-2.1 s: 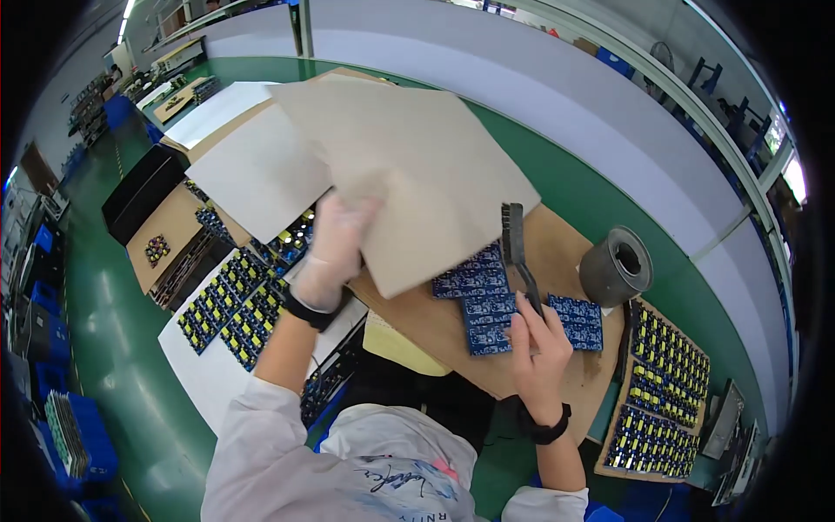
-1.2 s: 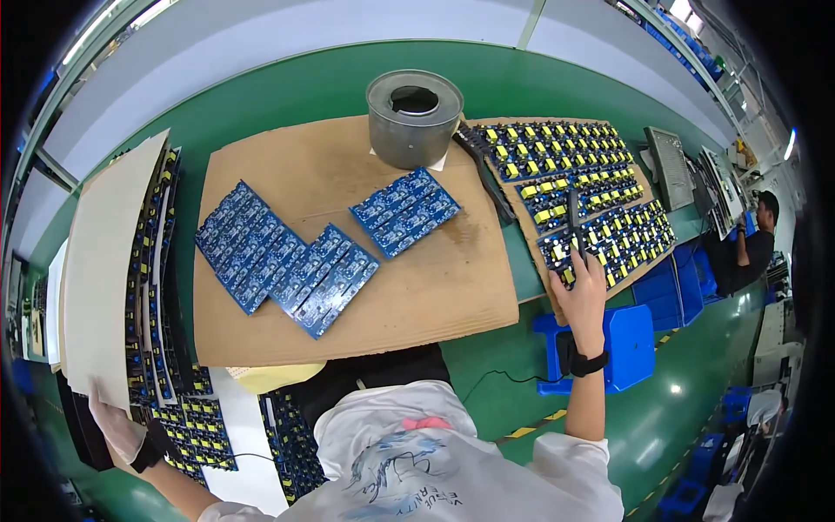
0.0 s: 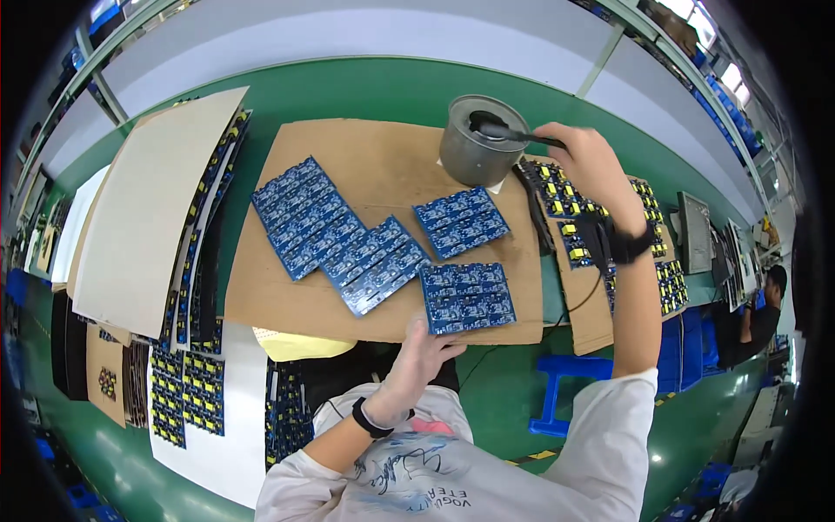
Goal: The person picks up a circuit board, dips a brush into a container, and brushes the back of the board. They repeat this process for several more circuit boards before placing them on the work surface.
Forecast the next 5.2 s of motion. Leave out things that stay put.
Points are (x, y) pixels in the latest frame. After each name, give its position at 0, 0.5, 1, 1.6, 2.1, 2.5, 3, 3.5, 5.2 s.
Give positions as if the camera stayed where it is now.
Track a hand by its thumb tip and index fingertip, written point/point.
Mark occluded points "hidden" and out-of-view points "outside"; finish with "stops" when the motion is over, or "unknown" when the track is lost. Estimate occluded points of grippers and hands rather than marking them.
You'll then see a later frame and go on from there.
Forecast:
black brush: (518, 134) (483, 122) (515, 144) (478, 305) (470, 285) (501, 287) (474, 346) (484, 334) (563, 248)
blue circuit board panel: (467, 298) (476, 308) (474, 289) (468, 288) (469, 290) (470, 288) (467, 284) (468, 283) (503, 269)
left hand: (427, 314)/(446, 299) (452, 323)/(470, 326) (455, 310)/(466, 307) (452, 321)/(461, 308) (449, 322)/(457, 314) (451, 323)/(459, 308) (436, 298)/(457, 297) (431, 295)/(454, 295) (448, 311)/(456, 295)
right hand: (558, 143)/(540, 129) (503, 108)/(494, 105) (539, 164)/(534, 147) (519, 343)/(500, 320) (511, 325)/(485, 298) (552, 310)/(532, 287) (545, 351)/(528, 332) (553, 346)/(537, 323) (575, 281)/(565, 262)

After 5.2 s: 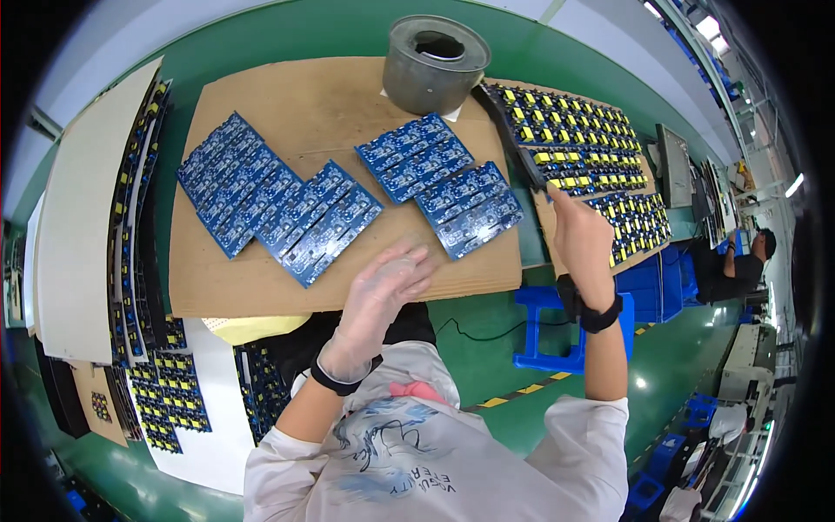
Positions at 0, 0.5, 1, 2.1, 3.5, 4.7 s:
black brush: (539, 180) (606, 197) (632, 185) (442, 49) (431, 221) (413, 289)
blue circuit board panel: (470, 209) (465, 206) (483, 199) stops
blue circuit board panel: (617, 228) (607, 223) (605, 224) (382, 263) (374, 268) (374, 260)
left hand: (409, 266)/(416, 244) (462, 311)/(468, 262) (463, 305)/(458, 250) (361, 299)/(372, 271) (352, 314)/(348, 275) (320, 301)/(351, 269)
right hand: (555, 217)/(543, 196) (598, 237)/(610, 217) (632, 222)/(633, 211) (466, 36)/(464, 36) (472, 265)/(449, 234) (487, 310)/(463, 283)

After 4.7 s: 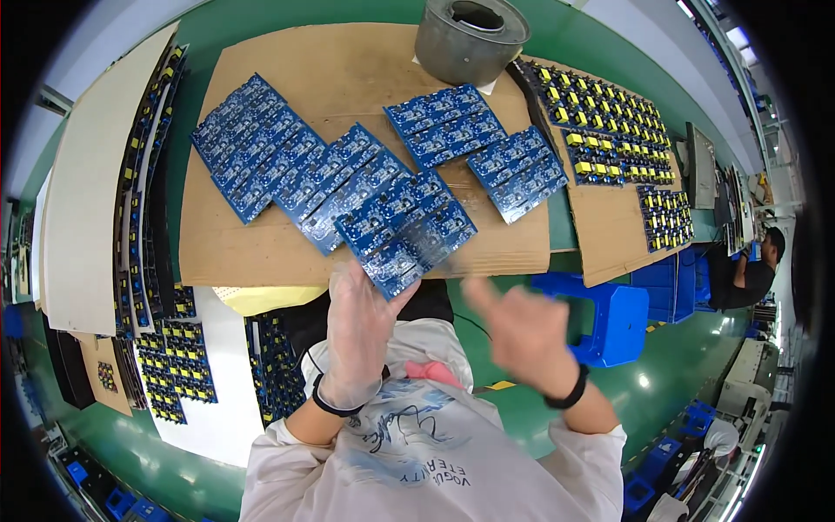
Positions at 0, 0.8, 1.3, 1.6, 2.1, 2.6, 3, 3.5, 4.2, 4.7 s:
black brush: (446, 264) (492, 210) (588, 176) (566, 154) (540, 118) stops
blue circuit board panel: (406, 231) (413, 232) (407, 237) (394, 241) (329, 283) (258, 315) (287, 317) (275, 324) (296, 253) (321, 262)
left hand: (346, 271)/(379, 239) (339, 278)/(374, 243) (369, 286)/(367, 246) (353, 294)/(346, 249) (270, 337)/(241, 292) (176, 393)/(183, 267) (220, 408)/(188, 286) (214, 460)/(172, 296) (206, 340)/(232, 265) (229, 322)/(242, 277)
right hand: (518, 292)/(497, 262) (519, 255)/(505, 224) (597, 210)/(602, 185) (571, 197)/(579, 176) (435, 231)/(361, 196) (374, 360)/(335, 201) (431, 319)/(355, 208) (418, 306)/(345, 199) (400, 230)/(368, 209) (427, 234)/(372, 222)

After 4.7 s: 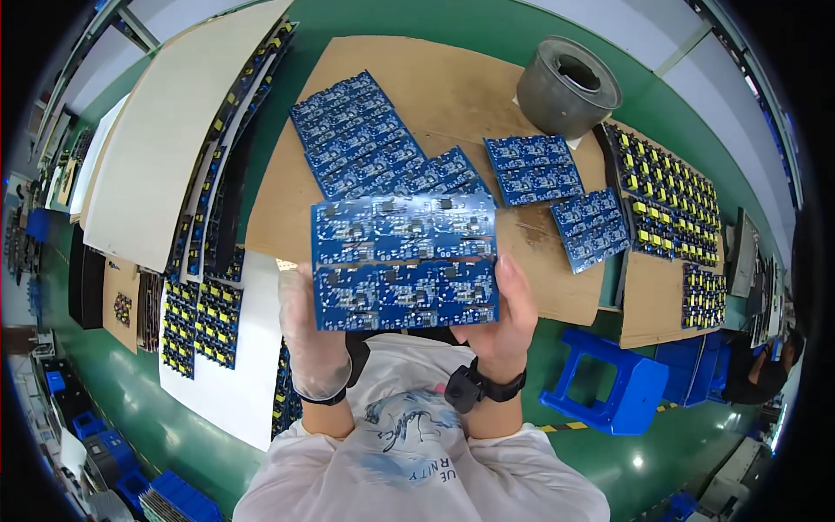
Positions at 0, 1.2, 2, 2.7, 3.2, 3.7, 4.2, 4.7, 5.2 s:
blue circuit board panel: (404, 261) (367, 281) (375, 268) (371, 266) (366, 277) (395, 284) (403, 276) (387, 255) (399, 258)
left hand: (295, 292)/(316, 255) (259, 318)/(295, 263) (283, 306)/(313, 253) (285, 299)/(305, 247) (300, 306)/(285, 259) (363, 306)/(287, 232) (320, 314)/(324, 222) (332, 293)/(300, 233) (384, 294)/(299, 226)
right hand: (509, 261)/(461, 238) (478, 305)/(445, 251) (501, 287)/(465, 236) (479, 285)/(451, 243) (463, 288)/(441, 261) (501, 300)/(458, 235) (507, 308)/(474, 223) (492, 259)/(458, 213) (504, 269)/(469, 217)

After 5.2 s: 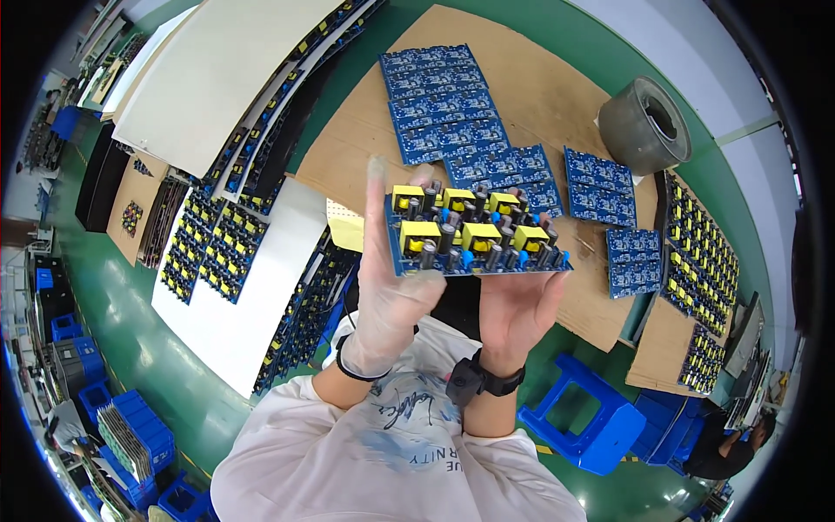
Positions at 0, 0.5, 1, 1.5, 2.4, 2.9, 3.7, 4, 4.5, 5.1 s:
blue circuit board panel: (475, 232) (479, 238) (485, 232) (429, 229) (426, 246) (418, 271) (413, 261) (408, 268) (415, 256) (499, 232)
left hand: (459, 264)/(377, 168) (490, 291)/(382, 161) (438, 263)/(417, 204) (386, 258)/(390, 182) (368, 286)/(368, 213) (391, 345)/(404, 303) (283, 267)/(378, 196) (288, 278)/(391, 195) (375, 308)/(388, 198) (468, 270)/(390, 181)
right hand: (570, 273)/(542, 214) (575, 262)/(542, 207) (574, 292)/(555, 235) (633, 417)/(628, 300) (678, 446)/(654, 446) (605, 298)/(586, 277) (565, 317)/(558, 273) (570, 373)/(562, 308) (519, 316)/(527, 264) (492, 270)/(513, 229)

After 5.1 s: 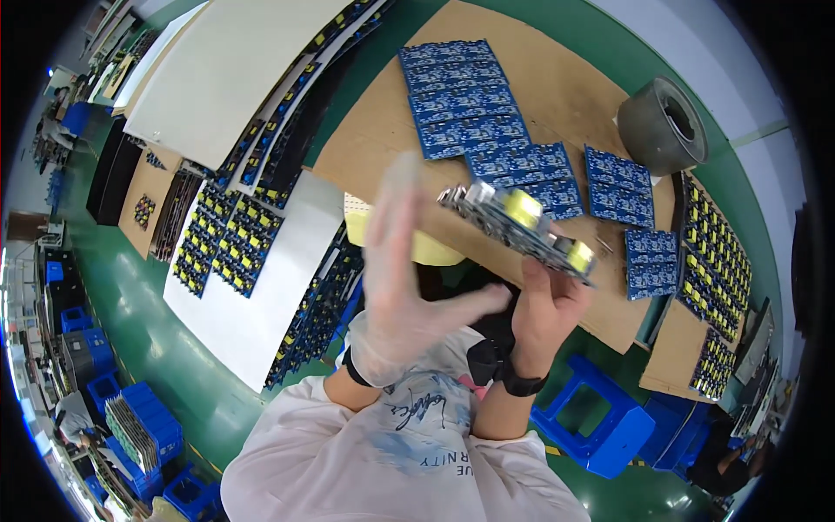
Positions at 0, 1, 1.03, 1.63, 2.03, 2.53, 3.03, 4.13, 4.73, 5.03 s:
blue circuit board panel: (519, 231) (525, 256) (524, 256) (500, 264) (500, 273) (477, 268) (486, 257) (208, 299) (225, 298) (225, 298)
blue circuit board panel: (526, 176) (526, 176) (526, 176) (526, 176) (526, 176) (526, 176) (526, 176) (526, 176) (523, 192) (504, 207)
left hand: (488, 269)/(411, 177) (482, 296)/(390, 157) (483, 307)/(396, 161) (459, 297)/(427, 171) (449, 334)/(401, 166) (428, 370)/(362, 163) (455, 381)/(387, 161) (226, 290)/(202, 316) (255, 254)/(263, 239) (426, 236)/(430, 201)
right hand: (511, 269)/(534, 228) (626, 318)/(586, 199) (626, 319)/(586, 200) (586, 337)/(589, 210) (584, 331)/(591, 199) (574, 332)/(556, 200) (589, 314)/(567, 208) (376, 300)/(370, 240) (557, 222)/(589, 209) (551, 235)/(572, 231)

